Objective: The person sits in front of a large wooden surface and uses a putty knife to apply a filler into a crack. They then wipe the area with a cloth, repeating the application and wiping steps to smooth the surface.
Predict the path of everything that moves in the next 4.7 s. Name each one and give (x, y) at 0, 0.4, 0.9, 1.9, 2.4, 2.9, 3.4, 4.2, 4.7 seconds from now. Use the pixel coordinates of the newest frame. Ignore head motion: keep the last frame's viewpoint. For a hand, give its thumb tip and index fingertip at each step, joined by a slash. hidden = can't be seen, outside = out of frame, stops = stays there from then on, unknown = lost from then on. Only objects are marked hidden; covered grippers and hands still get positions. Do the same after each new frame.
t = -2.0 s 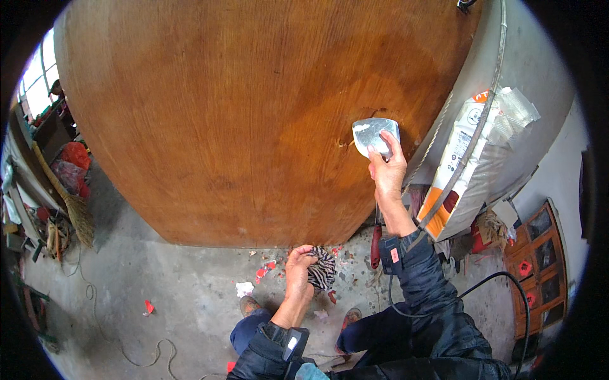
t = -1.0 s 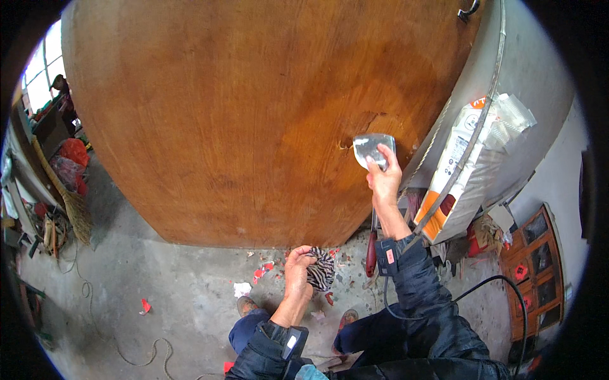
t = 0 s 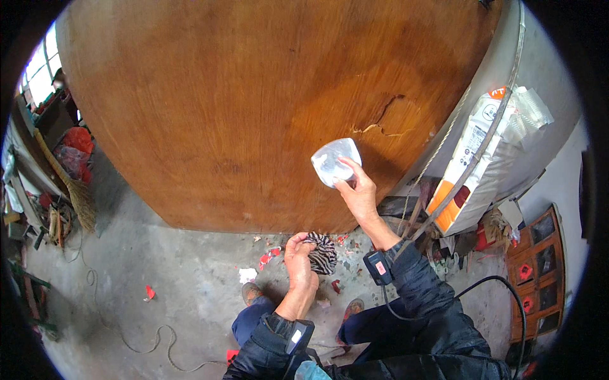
metal spatula with dark red handle: (336, 163) (336, 166) (378, 190) (383, 167) (374, 179) (370, 175) (375, 164) (379, 168) (368, 163)
left hand: (312, 244)/(307, 234) (311, 245)/(306, 235) (317, 246)/(314, 236) (318, 247)/(316, 235) (318, 247)/(316, 236) stops
right hand: (336, 179)/(341, 158) (335, 184)/(338, 164) (378, 204)/(381, 186) (380, 179)/(389, 165) (370, 187)/(376, 175) (367, 181)/(373, 169) (371, 174)/(377, 161) (376, 181)/(382, 164) (364, 177)/(369, 160)

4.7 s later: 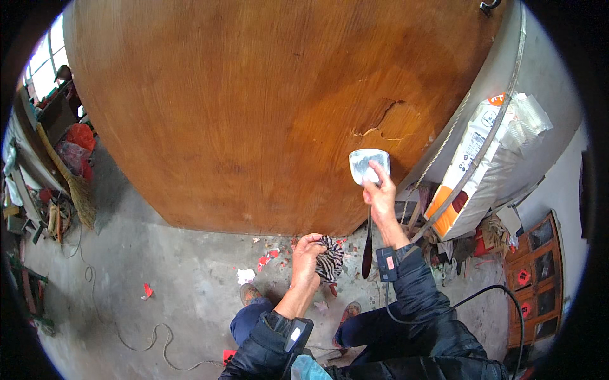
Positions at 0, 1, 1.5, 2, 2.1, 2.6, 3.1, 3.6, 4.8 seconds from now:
metal spatula with dark red handle: (368, 167) (362, 183) (380, 112) (342, 153) (352, 156) (395, 128) (376, 145) (402, 163) (427, 148)
right hand: (364, 180)/(369, 164) (362, 191)/(362, 177) (377, 129)/(383, 111) (341, 166)/(344, 146) (350, 169)/(353, 149) (388, 139)/(397, 123) (369, 158)/(375, 141) (397, 174)/(402, 158) (431, 154)/(431, 145)

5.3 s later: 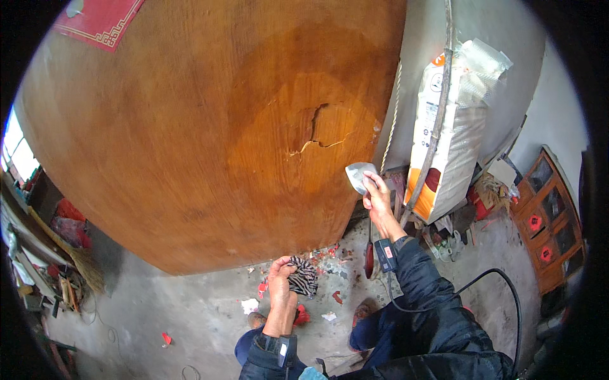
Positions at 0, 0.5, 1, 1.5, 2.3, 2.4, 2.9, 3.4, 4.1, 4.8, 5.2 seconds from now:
metal spatula with dark red handle: (362, 178) (364, 161) (361, 165) (370, 150) (370, 152) (369, 153) (377, 141) (336, 216) (327, 236) (334, 218) (276, 245)
black and white striped cloth: (303, 276) (303, 276) (301, 277) (304, 276) (305, 278) (304, 277) (307, 278) (306, 275) (304, 275) (315, 288) (318, 295)
left hand: (293, 267)/(289, 258) (294, 266)/(290, 257) (292, 269)/(288, 259) (294, 269)/(290, 259) (296, 270)/(292, 260) (296, 270)/(292, 259) (299, 270)/(295, 260) (299, 265)/(294, 254) (296, 262)/(291, 254) (313, 261)/(312, 256) (314, 263)/(318, 265)
right hand: (367, 178)/(366, 171) (372, 167)/(371, 158) (368, 168)/(366, 162) (377, 151)/(375, 146) (378, 154)/(375, 149) (377, 153)/(375, 148) (383, 146)/(381, 141) (345, 225)/(342, 208) (340, 242)/(333, 213) (346, 215)/(344, 205) (306, 245)/(306, 224)

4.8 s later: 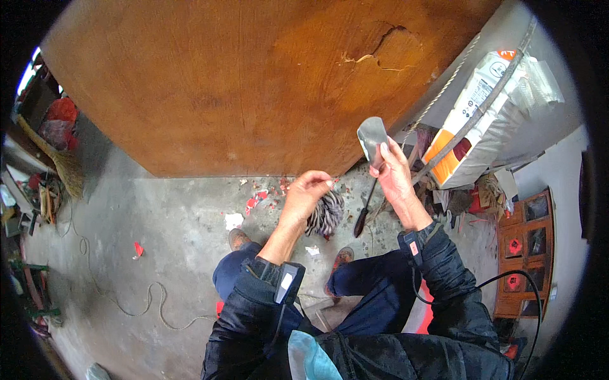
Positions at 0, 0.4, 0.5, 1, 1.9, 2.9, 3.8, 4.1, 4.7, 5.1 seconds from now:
metal spatula with dark red handle: (373, 142) (297, 153) (273, 147) (249, 171) (175, 244) (220, 294) (219, 311) (218, 327) hidden hidden
black and white striped cloth: (324, 214) (325, 223) (319, 212) (316, 190) (447, 234) (453, 238) (412, 179) (375, 195) (358, 191) (347, 212)
left hand: (330, 183)/(330, 178) (331, 185)/(333, 190) (313, 173)/(319, 183) (289, 164)/(306, 167) (184, 269)/(185, 273) (223, 314)/(220, 314) (233, 201)/(233, 181) (356, 221)/(346, 193) (257, 178)/(262, 176) (299, 165)/(300, 164)
right hand: (383, 144)/(379, 135) (333, 161)/(337, 140) (339, 168)/(340, 151) (316, 193)/(317, 176) (455, 225)/(456, 221) (455, 231)/(458, 225) (437, 181)/(429, 165) (415, 189)/(397, 168) (429, 183)/(432, 181) (400, 196)/(409, 169)

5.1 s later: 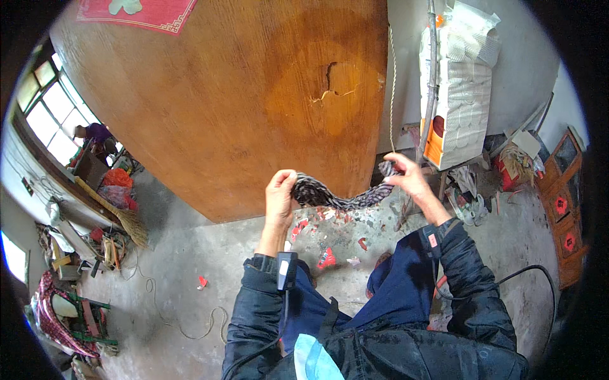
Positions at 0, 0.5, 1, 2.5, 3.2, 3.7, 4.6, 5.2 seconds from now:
black and white striped cloth: (341, 201) (331, 195) (340, 197) (341, 186) (333, 205) (334, 190) (346, 203) (383, 141)
left hand: (295, 175)/(296, 174) (316, 161)/(318, 161) (334, 201)/(336, 197) (324, 167)/(321, 155) (339, 178)/(343, 176) (308, 191)/(314, 189) (336, 199)/(334, 191) (324, 194)/(322, 185)
right hand: (386, 181)/(386, 159) (344, 200)/(342, 195) (345, 173)/(340, 172) (358, 145)/(355, 146) (331, 234)/(328, 224) (366, 177)/(351, 169) (341, 210)/(345, 188) (390, 134)/(389, 123)

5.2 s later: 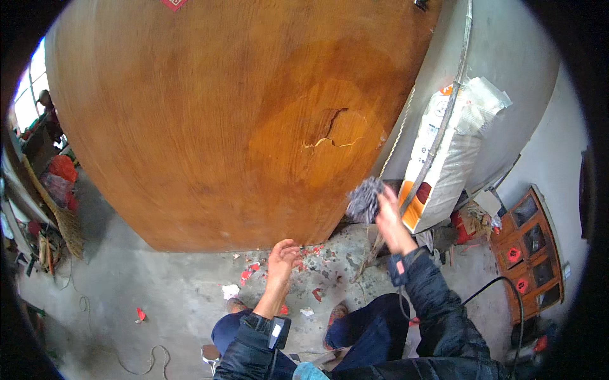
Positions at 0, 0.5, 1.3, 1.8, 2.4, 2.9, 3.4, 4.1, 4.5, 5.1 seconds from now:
black and white striped cloth: (364, 200) (382, 123) (282, 176) (390, 60) (304, 147) (377, 49) (282, 178) (298, 221) (373, 43) (348, 59)
left hand: (295, 251)/(293, 240) (297, 251)/(299, 244) (295, 250)/(298, 246) (302, 250)/(304, 246) (294, 249)/(296, 245) (300, 248)/(304, 244) (287, 236)/(280, 225) (295, 238)/(300, 224) (305, 244)/(306, 233) (315, 250)/(318, 242)
right hand: (374, 194)/(375, 182) (386, 113)/(395, 106) (282, 171)/(270, 163) (385, 52)/(402, 44) (316, 140)/(301, 132) (376, 39)/(391, 32) (286, 175)/(278, 153) (309, 226)/(296, 204) (377, 51)/(383, 24) (363, 72)/(356, 49)

